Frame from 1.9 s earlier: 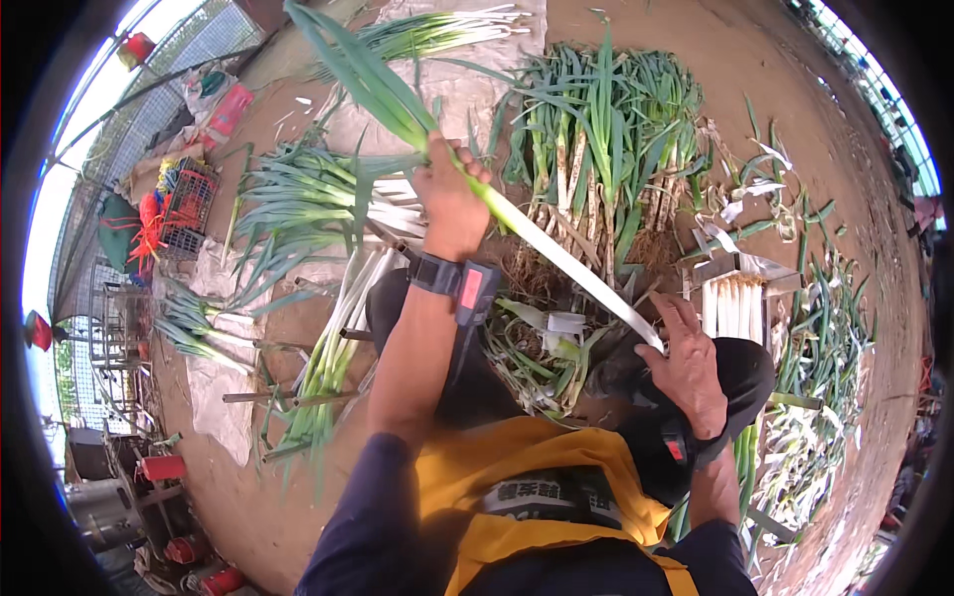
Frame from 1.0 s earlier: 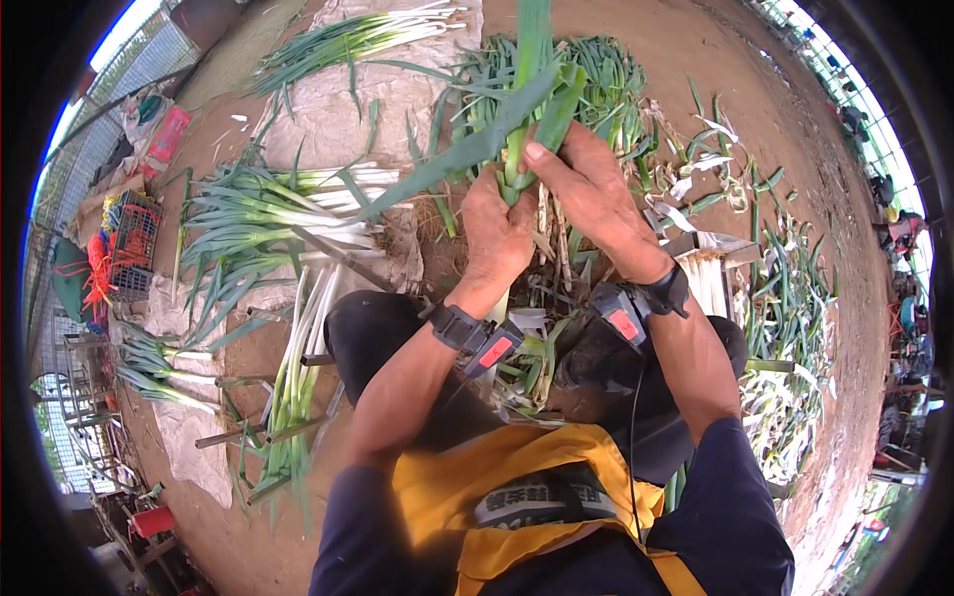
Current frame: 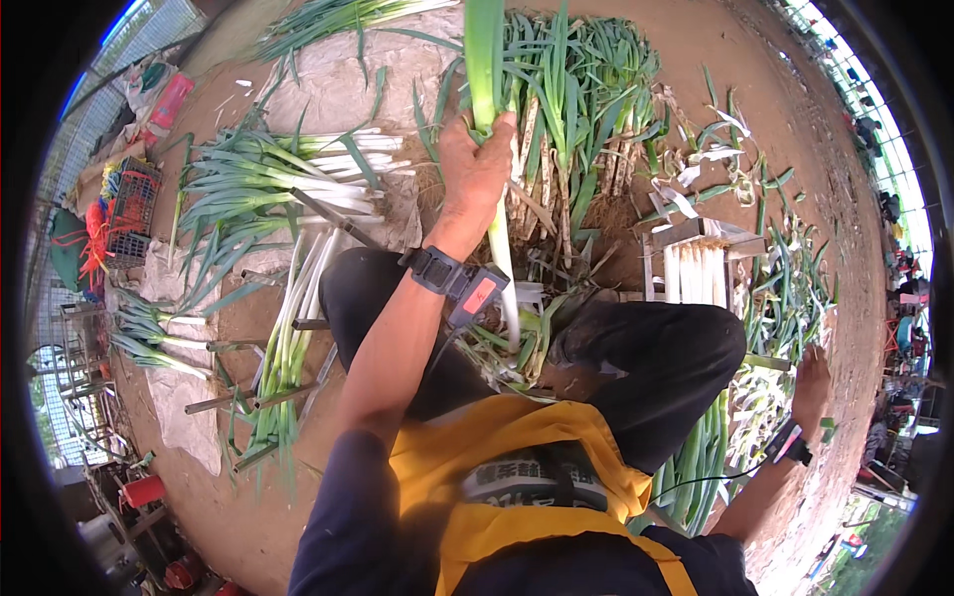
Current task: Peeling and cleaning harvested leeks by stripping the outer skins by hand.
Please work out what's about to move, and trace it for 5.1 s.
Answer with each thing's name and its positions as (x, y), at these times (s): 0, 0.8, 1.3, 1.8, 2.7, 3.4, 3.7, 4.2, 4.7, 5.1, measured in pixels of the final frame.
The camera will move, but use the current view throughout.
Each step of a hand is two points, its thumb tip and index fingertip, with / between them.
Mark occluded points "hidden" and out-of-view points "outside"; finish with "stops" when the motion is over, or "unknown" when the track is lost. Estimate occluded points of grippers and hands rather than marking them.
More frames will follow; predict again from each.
leek with a clean white stalk: (489, 171) (384, 140) hidden hidden hidden hidden hidden hidden hidden hidden
thick leek with a curved stalk: hidden hidden hidden (549, 158) (500, 173) (487, 138) (484, 141) (435, 151) (388, 160) (440, 162)
left hand: (513, 116)/(505, 123) (309, 100)/(330, 87) (306, 128)/(312, 127) (354, 117)/(366, 113) (469, 122)/(496, 141) (466, 109)/(488, 110) (467, 112)/(484, 112) (370, 96)/(404, 96) (306, 112)/(355, 106) (377, 96)/(431, 104)
right hand: (804, 362)/(813, 344) (558, 251)/(565, 234) (438, 222)/(436, 202) (541, 196)/(556, 182) (535, 366)/(511, 309) (536, 260)/(556, 198) (527, 220)/(527, 210) (556, 362)/(555, 358) (545, 317)/(551, 306) (499, 215)/(509, 189)

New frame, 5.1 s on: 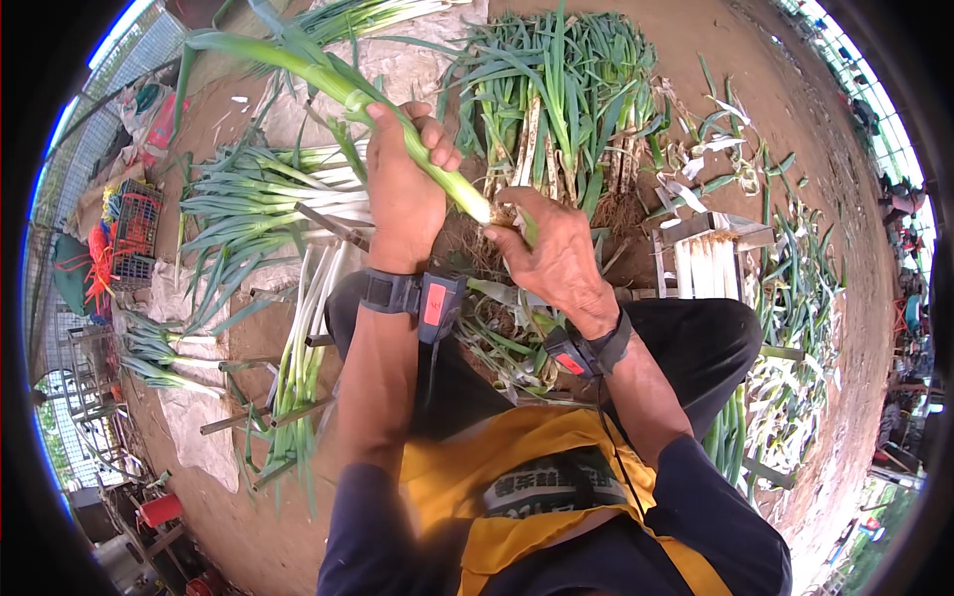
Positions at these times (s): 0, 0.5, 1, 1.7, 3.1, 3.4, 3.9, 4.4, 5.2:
thick leek with a curved stalk: (440, 171) (447, 175) (409, 178) (376, 203) (441, 207) (449, 212) (443, 208) (433, 202) (444, 188)
dirty strip of leek skin: (504, 218) (515, 241) (533, 277) (559, 269) hidden hidden hidden hidden hidden
left hand: (370, 102)/(427, 110) (387, 103)/(439, 116) (317, 105)/(381, 104) (265, 125)/(364, 95) (336, 102)/(444, 117) (342, 105)/(452, 118) (335, 105)/(444, 128) (342, 108)/(450, 126) (368, 104)/(425, 130)
right hand: (503, 224)/(513, 196) (520, 227)/(515, 213) (549, 294)/(540, 291) (557, 247)/(557, 244) (518, 289)/(517, 278) (520, 280)/(515, 278) (548, 218)/(547, 211) (476, 305)/(476, 275) (510, 261)/(499, 249)

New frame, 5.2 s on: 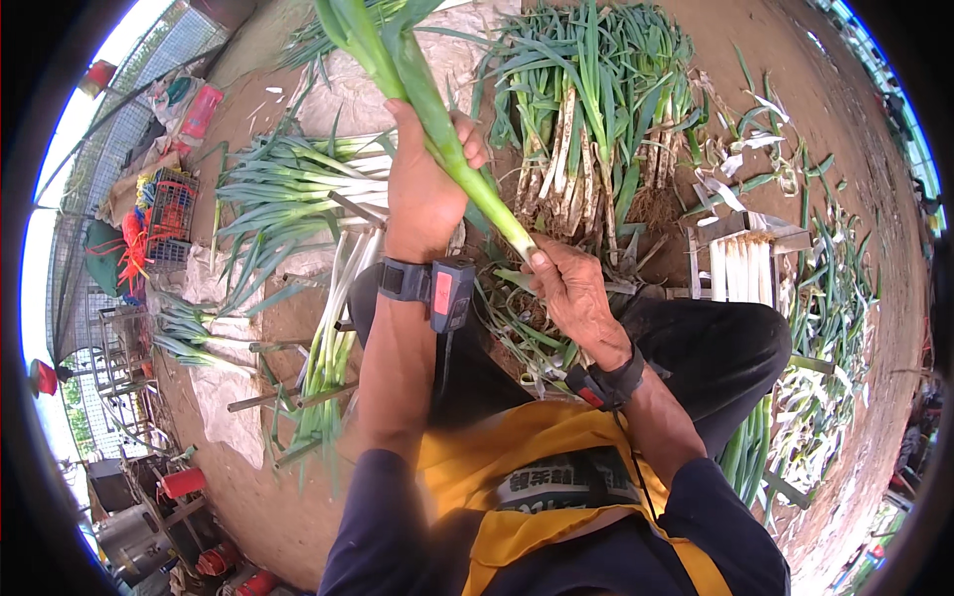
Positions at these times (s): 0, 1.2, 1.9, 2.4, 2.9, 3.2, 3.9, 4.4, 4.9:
thick leek with a curved stalk: (468, 179) (507, 180) (481, 189) (502, 188) (513, 201) (515, 206) (528, 209) stops
broad green leek leaf: (417, 74) (631, 47) (773, 238) (859, 403) hidden hidden hidden hidden hidden
left hand: (389, 97)/(447, 122) (484, 121)/(532, 147) (436, 108)/(471, 139) (452, 91)/(494, 130) (482, 112)/(512, 151) (488, 113)/(511, 151) (497, 111)/(530, 155) (489, 111)/(531, 170) (489, 108)/(532, 171)
right hand: (536, 254)/(525, 241) (506, 200)/(530, 190) (688, 233)/(707, 222) (772, 289)/(775, 270) (538, 259)/(540, 249) (547, 258)/(543, 248) (557, 260)/(546, 254) (541, 238)/(534, 246) (541, 329)/(556, 327)

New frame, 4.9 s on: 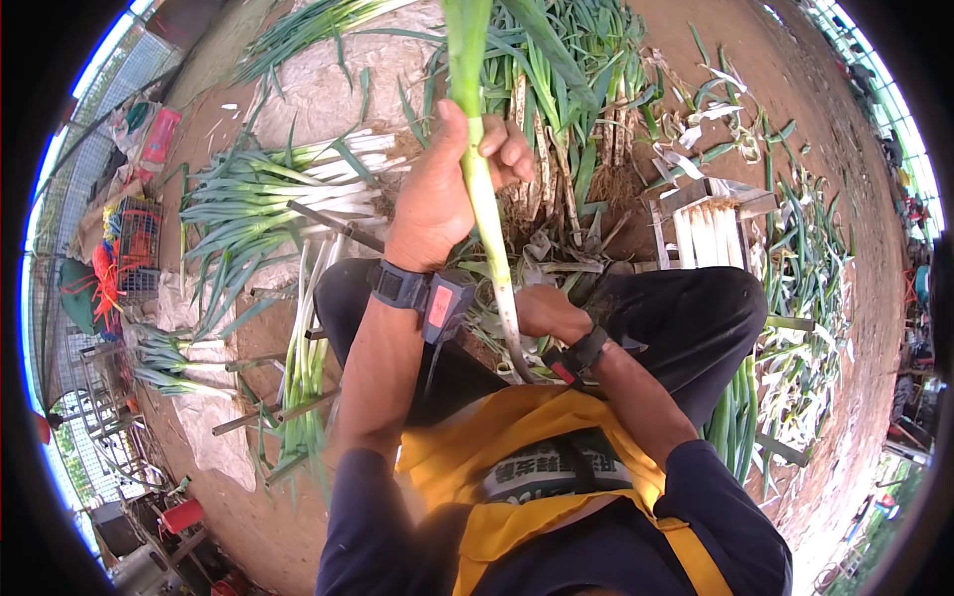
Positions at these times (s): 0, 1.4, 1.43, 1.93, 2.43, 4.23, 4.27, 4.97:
thick leek with a curved stalk: (480, 186) (469, 192) (469, 193) (454, 188) (447, 183) (368, 183) stops
pale green strip of leek skin: hidden (515, 253) (514, 253) (563, 250) (563, 244) hidden hidden (509, 269)
left hand: (434, 97)/(482, 155) (417, 91)/(458, 132) (416, 92)/(457, 133) (382, 92)/(429, 126) (369, 95)/(416, 125) (264, 104)/(313, 124) (259, 107)/(309, 126) (273, 107)/(319, 123)
right hand: (512, 316)/(527, 313) (498, 264)/(510, 246) (498, 265)/(510, 248) (543, 262)/(542, 254) (535, 249)/(537, 234) (562, 309)/(562, 300) (566, 312)/(565, 304) (501, 276)/(500, 256)

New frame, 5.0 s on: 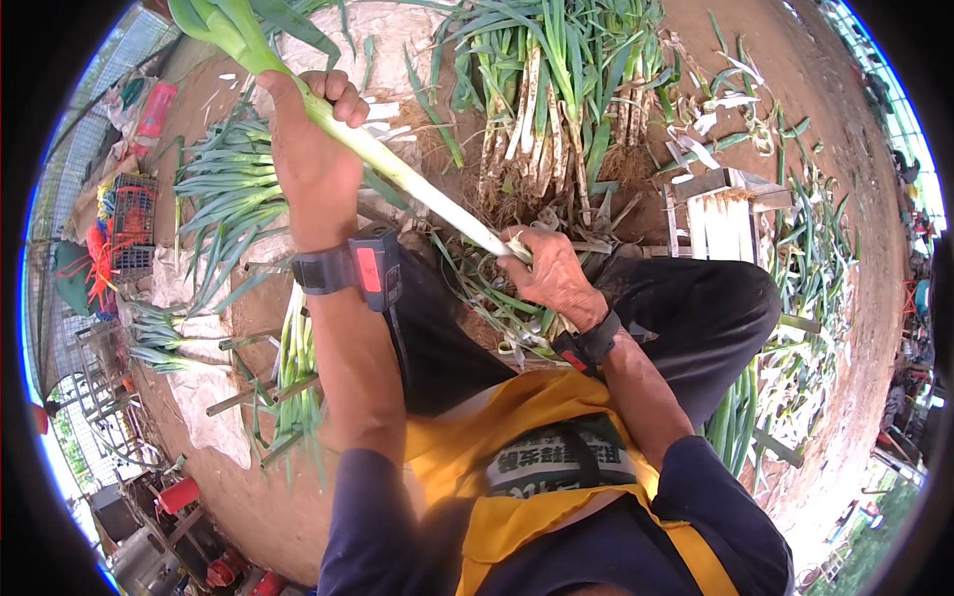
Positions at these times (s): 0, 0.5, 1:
thick leek with a curved stalk: (368, 150) (376, 141) (394, 149)
pale green strip of leek skin: (517, 250) (500, 275) (538, 255)
left hand: (265, 74)/(317, 91) (307, 72)/(354, 97) (304, 67)/(349, 94)
right hand: (508, 258)/(508, 237) (511, 287)/(506, 271) (536, 273)/(536, 266)

